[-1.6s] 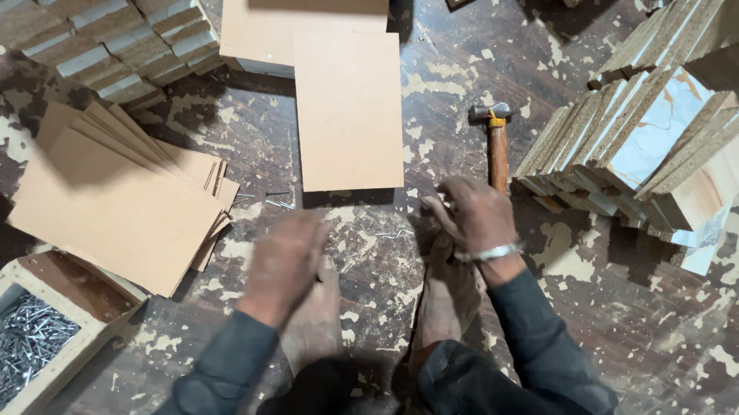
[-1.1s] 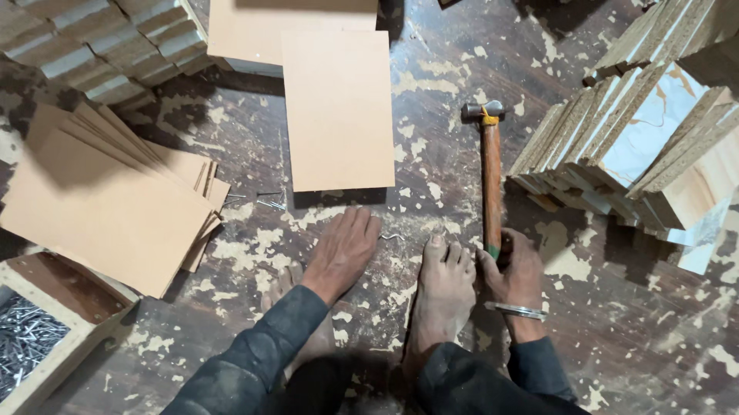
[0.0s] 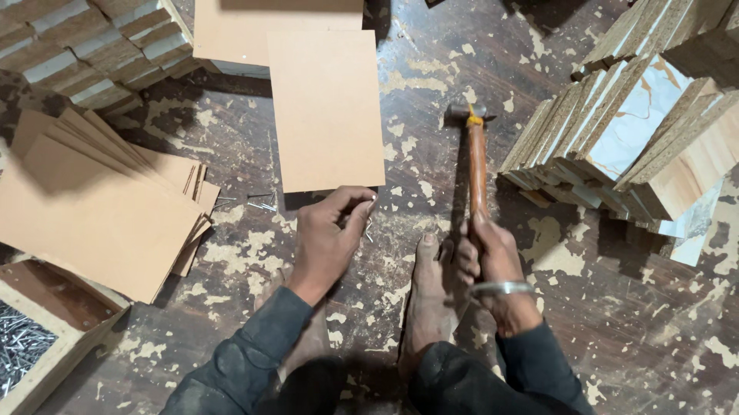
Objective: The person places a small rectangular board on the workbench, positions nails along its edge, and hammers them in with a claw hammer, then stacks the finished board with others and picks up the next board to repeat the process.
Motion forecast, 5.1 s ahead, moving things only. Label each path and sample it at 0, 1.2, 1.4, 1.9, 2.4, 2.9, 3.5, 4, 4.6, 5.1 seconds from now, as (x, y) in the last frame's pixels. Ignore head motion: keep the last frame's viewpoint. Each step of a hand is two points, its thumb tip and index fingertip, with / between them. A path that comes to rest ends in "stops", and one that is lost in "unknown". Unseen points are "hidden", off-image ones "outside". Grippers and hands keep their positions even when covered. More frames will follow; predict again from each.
wooden-handled hammer: (477, 173) (447, 210) (460, 192) (464, 167) (464, 167) (464, 167) (470, 184) (427, 220) (461, 229) (423, 211)
small steel nail: (374, 198) (379, 179) stops
left hand: (368, 205)/(371, 194) (368, 182)/(372, 173) (368, 182)/(373, 174) (305, 197)/(300, 168) (279, 200)/(293, 174) (283, 196)/(293, 173) (278, 199)/(290, 174) stops
right hand: (475, 220)/(464, 235) (466, 267)/(459, 280) (475, 243)/(466, 262) (394, 190)/(402, 168) (391, 183)/(395, 182) (405, 190)/(416, 178) (469, 252)/(468, 242) (453, 282)/(455, 268) (457, 283)/(461, 261) (451, 276)/(452, 254)

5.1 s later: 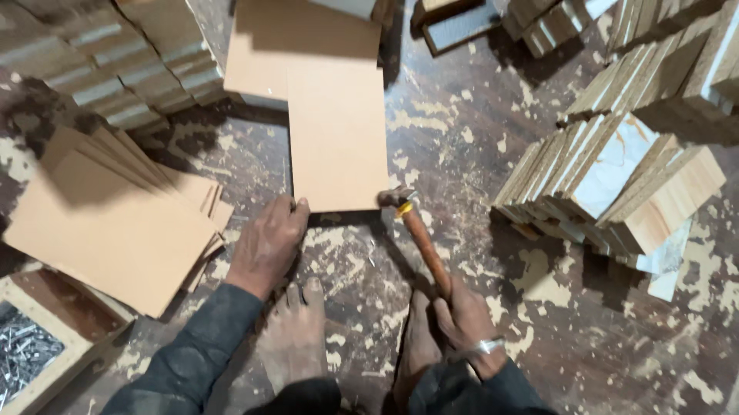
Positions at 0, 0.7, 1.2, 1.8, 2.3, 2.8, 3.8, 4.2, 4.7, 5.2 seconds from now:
wooden-handled hammer: (421, 240) (459, 242) (451, 254) (451, 245) (403, 239) (375, 244) (401, 234) (382, 238) (404, 248) (381, 244)
left hand: (285, 222)/(300, 200) (287, 218)/(301, 200) (311, 257)/(313, 239) (331, 266)/(335, 266) (313, 216)/(316, 208) (309, 211)/(313, 199) (312, 217)/(303, 182) (306, 214)/(304, 190) (309, 212)/(303, 192) (312, 211)/(302, 188)
right hand: (445, 303)/(447, 282) (458, 302)/(468, 294) (445, 312)/(456, 302) (445, 307)/(454, 297) (414, 302)/(421, 285) (409, 296)/(411, 274) (420, 290)/(427, 277) (413, 290)/(423, 281) (414, 291)/(417, 269) (419, 290)/(425, 272)

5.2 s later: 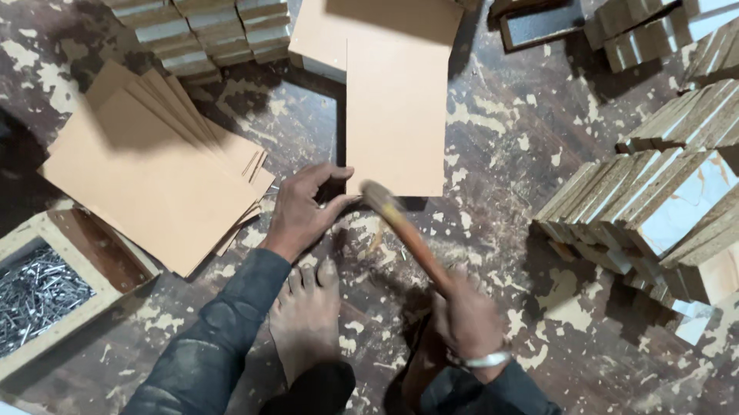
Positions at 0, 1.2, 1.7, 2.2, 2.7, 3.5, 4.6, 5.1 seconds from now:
wooden-handled hammer: (412, 240) (522, 221) stops
thin tan rectangular board: (396, 118) (452, 255) (454, 261) (431, 195) (477, 188) (465, 183) (469, 155) (467, 162)
wood-grain chipboard block: (714, 265) (714, 265) (714, 265) (714, 265) (714, 265) outside (437, 230) (440, 230)
left hand: (354, 197)/(348, 171) (395, 216)/(400, 209) (334, 199)/(332, 173) (402, 222)/(406, 209) (441, 209)/(444, 194) (406, 223)/(409, 195) (405, 194)/(408, 190) (401, 216)/(400, 194)
right hand: (445, 294)/(454, 277) (527, 280)/(576, 248) (507, 282)/(495, 274) (473, 237)/(463, 221) (505, 241)/(502, 220) (734, 333)/outside (457, 245)/(480, 229) (468, 243)/(486, 233)

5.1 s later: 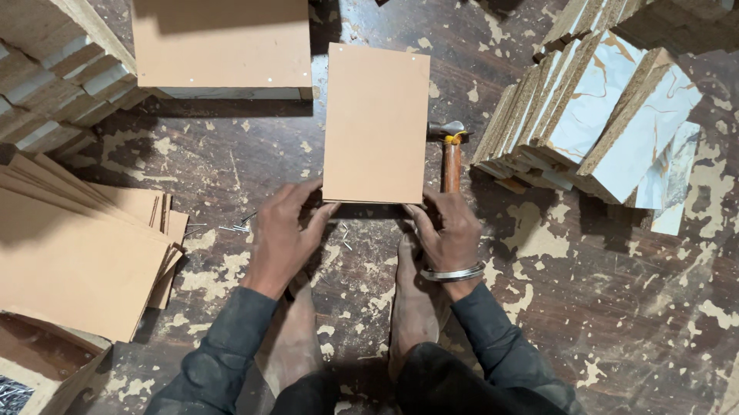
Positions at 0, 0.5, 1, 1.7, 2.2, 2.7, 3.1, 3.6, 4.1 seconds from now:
wooden-handled hammer: (451, 175) (451, 175) (451, 175) (451, 175) (451, 175) (461, 203) (482, 220) (473, 258) (464, 254)
small steel nail: hidden hidden hidden hidden hidden hidden (376, 264) (413, 205) (410, 203)
left hand: (329, 204)/(321, 182) (309, 214)/(312, 207) (305, 207)/(309, 208) (313, 204)/(309, 206) (377, 275)/(365, 263) (356, 286)/(360, 270) (363, 269)/(367, 264) (403, 213)/(408, 202) (398, 200)/(402, 195)
right hand: (410, 207)/(425, 190) (414, 208)/(425, 203) (413, 204)/(424, 200) (413, 207)/(427, 199) (445, 243)/(468, 218) (447, 247)/(443, 244) (464, 256)/(455, 250) (467, 323)/(466, 303) (461, 314)/(467, 308)

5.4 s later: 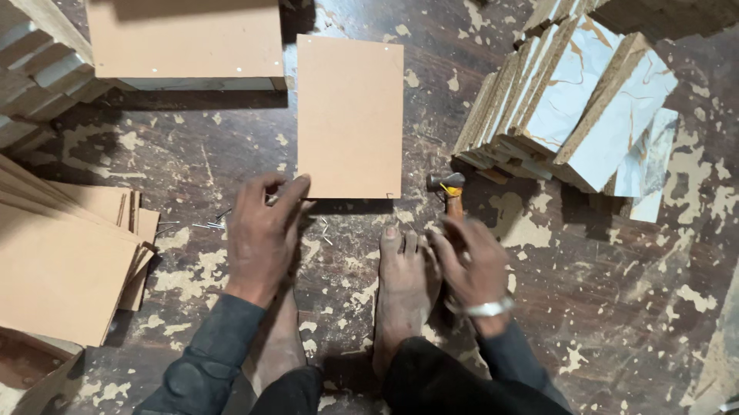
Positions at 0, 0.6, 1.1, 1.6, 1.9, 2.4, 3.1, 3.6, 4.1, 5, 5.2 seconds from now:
wooden-handled hammer: (454, 205) (454, 205) (454, 205) (455, 228) (469, 238) (436, 240) (435, 232) (476, 254) (451, 237) (424, 245) (418, 246)
left hand: (308, 206)/(310, 183) (287, 200)/(302, 181) (291, 200)/(305, 183) (287, 199)/(303, 185) (292, 198)/(302, 187) (291, 199)/(303, 187) (292, 196)/(300, 186) (289, 199)/(302, 187) (296, 201)/(302, 184) (297, 260)/(297, 256) (303, 255)/(307, 252)
right hand: (437, 233)/(446, 218) (400, 200)/(405, 195) (389, 192)/(396, 182) (443, 259)/(464, 242) (461, 293)/(451, 289) (451, 297)/(452, 284) (450, 288)/(446, 281) (465, 292)/(458, 278) (461, 279)/(456, 286) (441, 288)/(438, 289) (437, 289)/(435, 288)

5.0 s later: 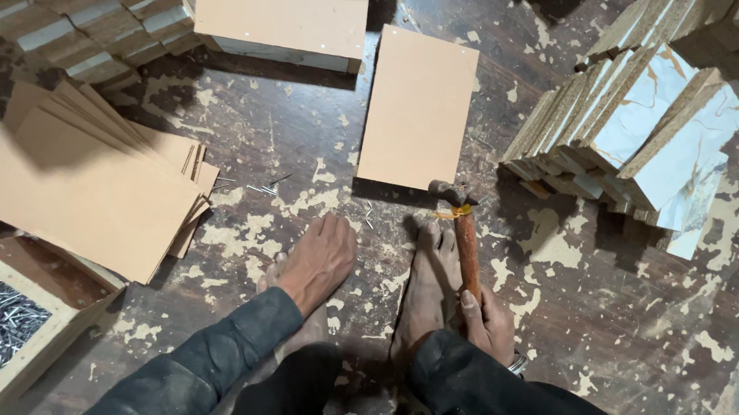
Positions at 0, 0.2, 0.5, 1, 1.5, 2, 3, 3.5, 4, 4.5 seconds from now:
wooden-handled hammer: (466, 244) (461, 245) (457, 242) (443, 232) (425, 223) (431, 224) (420, 223) (436, 204) (442, 230) (494, 226)
small steel nail: hidden hidden (362, 224) (368, 179) (374, 176) (379, 178) (376, 177) (374, 177) hidden hidden
left hand: (332, 242)/(331, 239) (341, 238)/(343, 236) (353, 232)/(365, 223) (360, 186)/(363, 172) (369, 178)/(370, 168) (373, 178)/(373, 170) (359, 180)/(368, 163) (354, 180)/(361, 164) (352, 185)/(348, 148) (369, 170)/(364, 155)
right hand: (468, 293)/(464, 294) (465, 292)/(461, 292) (462, 289)/(458, 285) (453, 277)/(450, 273) (445, 274)/(446, 263) (446, 273)/(449, 266) (450, 267)/(450, 262) (453, 262)/(456, 247) (449, 272)/(451, 258) (491, 275)/(471, 289)

